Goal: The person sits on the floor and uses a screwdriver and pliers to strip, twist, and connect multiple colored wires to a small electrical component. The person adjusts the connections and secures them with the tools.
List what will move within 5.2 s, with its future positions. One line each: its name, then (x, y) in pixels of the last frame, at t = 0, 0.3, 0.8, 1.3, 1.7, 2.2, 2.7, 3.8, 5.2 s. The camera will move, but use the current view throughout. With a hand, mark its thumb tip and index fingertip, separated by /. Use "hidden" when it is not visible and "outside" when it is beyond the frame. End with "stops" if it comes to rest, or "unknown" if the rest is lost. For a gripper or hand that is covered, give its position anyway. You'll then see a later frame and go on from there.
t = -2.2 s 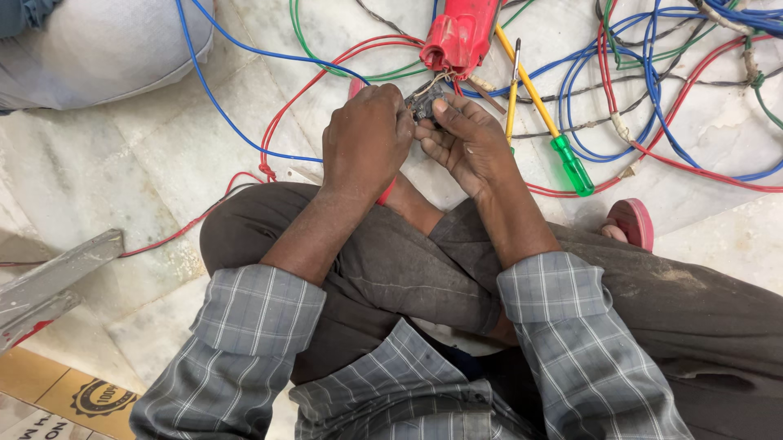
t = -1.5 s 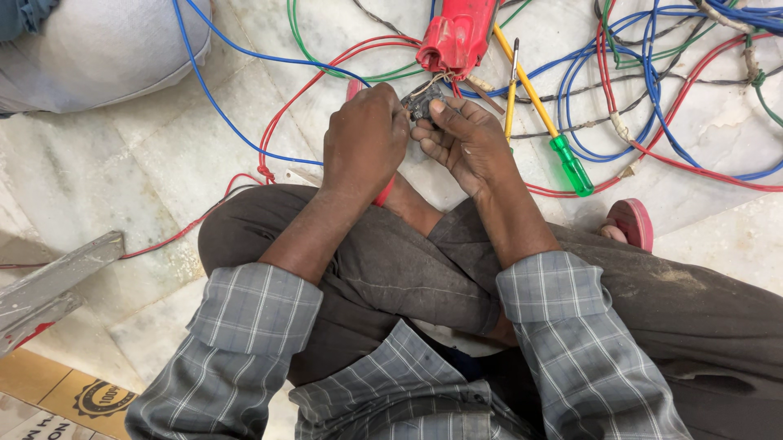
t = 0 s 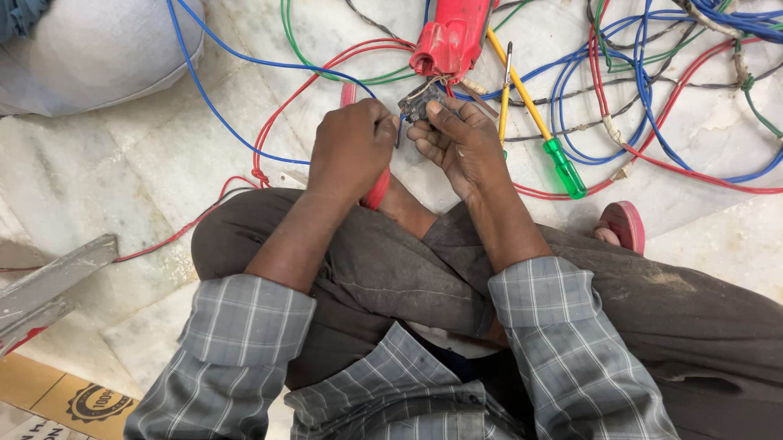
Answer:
left hand: (396, 115)/(387, 123) (396, 119)/(393, 134) (394, 123)/(392, 135) (405, 124)/(394, 114) (390, 118)/(392, 111) (390, 121)/(392, 110) (402, 110)/(393, 104) (392, 121)/(401, 96) (392, 104)/(390, 95)

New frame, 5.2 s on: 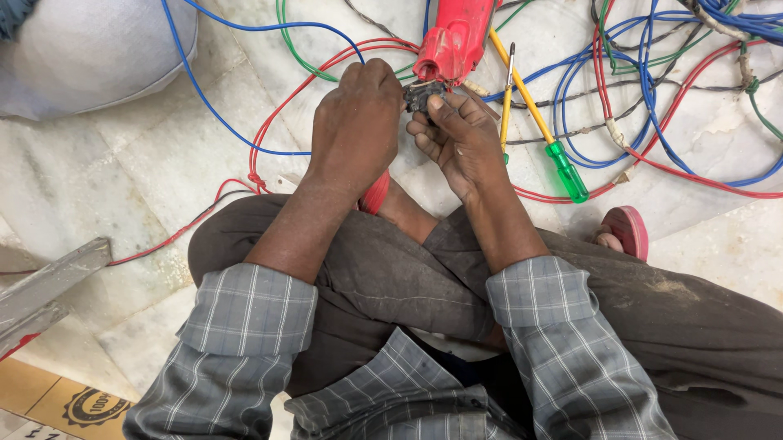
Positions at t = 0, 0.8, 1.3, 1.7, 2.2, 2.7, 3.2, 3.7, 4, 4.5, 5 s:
small dark grey electrical switch: (422, 97) (421, 100) (419, 102) (420, 105) (430, 108) (439, 113) (427, 116) (428, 119) (427, 121) (431, 121) (435, 122)
small yellow screwdriver with green handle: (505, 112) (505, 112) (505, 112) (505, 112) (505, 112) (505, 112) (505, 112) (505, 112) (505, 112) (499, 131) (530, 137)
blue wire pair: (224, 121) (245, 99) (255, 92) (289, 78) (295, 76) (313, 71) (301, 74) (304, 70) (304, 70) (304, 69) (309, 64)
left hand: (392, 105)/(390, 96) (397, 110)/(394, 98) (401, 107)/(392, 97) (405, 107)/(396, 92) (411, 110)/(402, 98) (410, 116)/(412, 97) (414, 114)/(405, 101) (412, 127)/(410, 92) (414, 123)/(411, 87) (416, 126)/(416, 86) (415, 125)/(419, 93)
right hand: (438, 98)/(432, 99) (439, 102)/(429, 107) (438, 106)/(426, 106) (436, 109)/(426, 114) (433, 118)/(443, 103) (434, 130)/(456, 132) (431, 139)/(440, 124) (422, 143)/(443, 129) (421, 145)/(441, 128) (493, 163)/(514, 144) (590, 152)/(576, 128)

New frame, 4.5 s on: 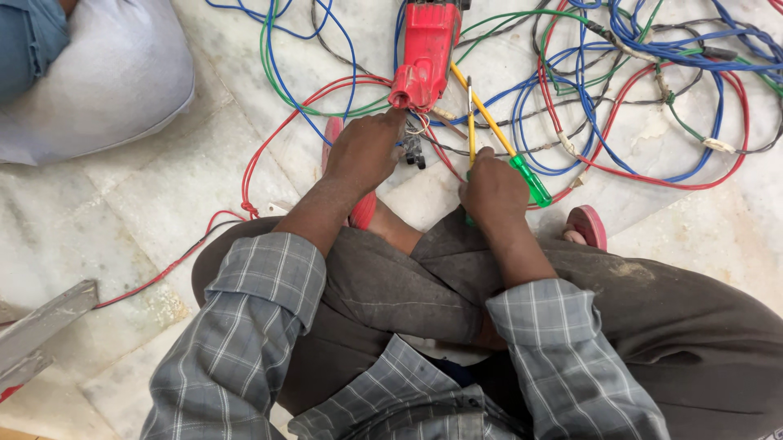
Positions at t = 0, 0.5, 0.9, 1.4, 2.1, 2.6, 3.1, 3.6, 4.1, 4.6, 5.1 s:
small yellow screwdriver with green handle: (471, 149) (498, 144) (485, 140) stops
blue wire pair: (301, 111) (304, 107) (306, 108) (306, 107) (310, 108) (311, 106) (313, 103) (321, 101) stops
right hand: (469, 182)/(485, 164) (546, 158)/(532, 140) (528, 144)/(514, 136) (531, 143)/(513, 136) (527, 142)/(527, 129) (526, 141)/(528, 125) (516, 148)/(525, 128) (517, 148)/(524, 128) (516, 145)/(520, 126) stops

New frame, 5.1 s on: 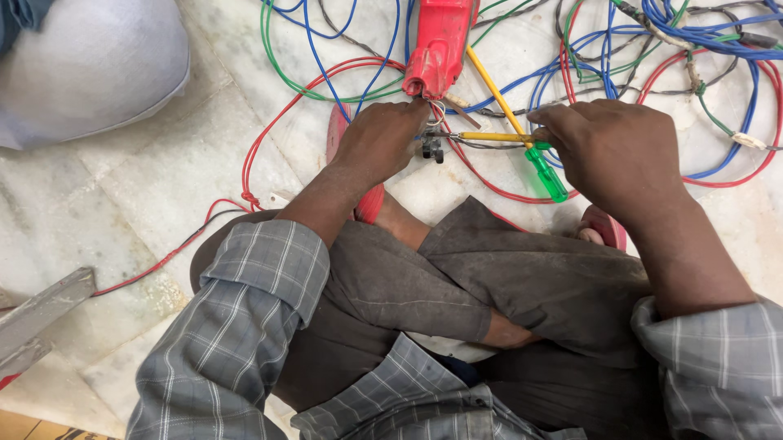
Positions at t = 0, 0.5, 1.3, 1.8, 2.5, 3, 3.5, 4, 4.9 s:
small yellow screwdriver with green handle: (504, 137) (504, 138) (504, 141) (504, 129) (497, 140) (499, 142) (499, 148) (494, 149) (490, 157)
left hand: (414, 145)/(419, 117) (414, 143)/(421, 110) (413, 145)/(418, 114) (415, 142)/(417, 117) (399, 140)/(408, 106) (401, 135)/(413, 103) (409, 141)/(412, 118) (404, 147)/(403, 129) (400, 145)/(403, 132)
right hand: (540, 143)/(541, 119) (538, 149)/(549, 122) (539, 166)/(554, 131) (545, 140)/(551, 120) (527, 153)/(532, 132) (528, 158)/(533, 139) (527, 168)/(525, 149) (533, 171)/(512, 151) (533, 181)/(523, 161)

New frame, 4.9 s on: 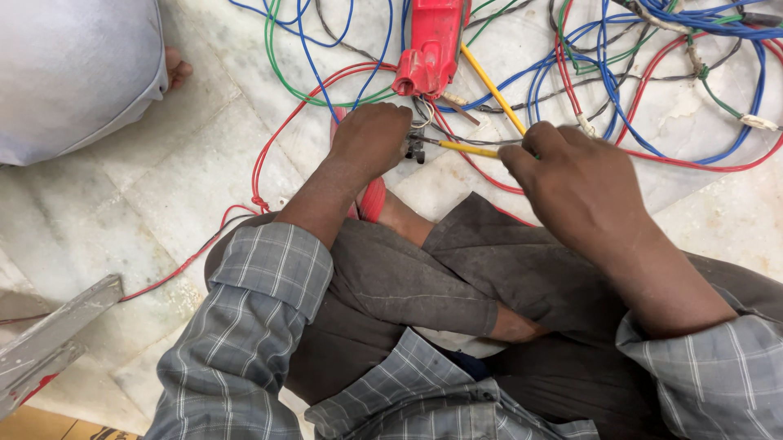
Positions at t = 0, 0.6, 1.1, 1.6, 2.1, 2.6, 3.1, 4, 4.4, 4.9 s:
small dark grey electrical switch: (415, 145) (415, 145) (415, 143) (419, 144) (422, 141) (417, 141) (417, 141) (442, 131) (446, 117) (440, 115)
small yellow screwdriver with green handle: (481, 150) (476, 157) (482, 143) (481, 145) (483, 151) (482, 140) (483, 144) (491, 146) (523, 75) (493, 75)
blue wire pair: (318, 82) (324, 86) (322, 79) (324, 80) (325, 82) (322, 80) (320, 77) (316, 84) (301, 86) (301, 80)
left hand: (396, 143)/(399, 130) (398, 141)/(398, 130) (400, 141)/(400, 125) (400, 145)/(400, 132) (401, 143)/(402, 129) (398, 140)/(400, 127) (396, 140)/(396, 129) (416, 143)/(423, 115) (424, 140)/(427, 99) (419, 140)/(406, 112)
right hand: (524, 172)/(514, 152) (507, 165)/(500, 156) (518, 160)/(514, 141) (512, 161)/(505, 144) (509, 168)/(510, 151) (525, 155)/(507, 141) (509, 160)/(507, 142) (500, 205)/(512, 210) (493, 122)/(500, 104) (460, 113)/(460, 109)

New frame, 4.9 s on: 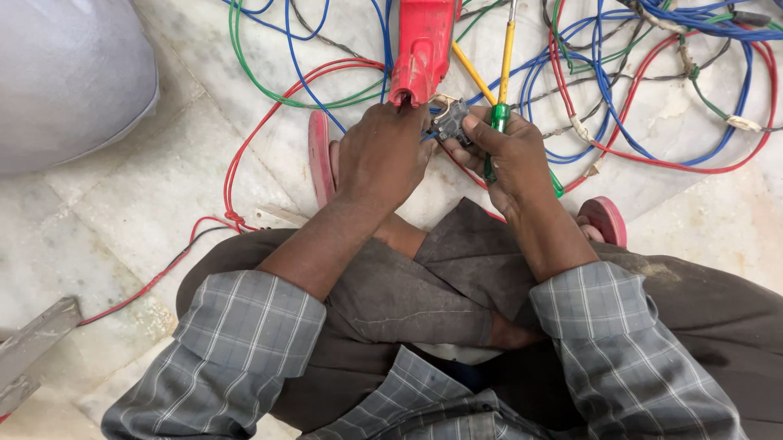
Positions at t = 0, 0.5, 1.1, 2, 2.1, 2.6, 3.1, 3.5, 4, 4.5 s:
small yellow screwdriver with green handle: (504, 83) (509, 83) (507, 86) (506, 86) (507, 86) (489, 87) (487, 88) (485, 89) (481, 92) (478, 94)
left hand: (430, 149)/(417, 121) (421, 145)/(411, 130) (426, 141)/(415, 136) (420, 135)/(413, 136) (421, 135)/(413, 136) (421, 136)/(417, 135) (416, 138)/(414, 139) (418, 140)/(415, 140) (423, 131)/(415, 138) (423, 131)/(413, 138)
right hand: (471, 121)/(469, 116) (474, 119)/(471, 116) (472, 124)/(469, 117) (471, 123)/(474, 117) (471, 125)/(472, 117) (462, 130)/(461, 122) (457, 135)/(455, 125) (457, 135)/(452, 128) (455, 133)/(452, 130) (455, 135)/(456, 135)

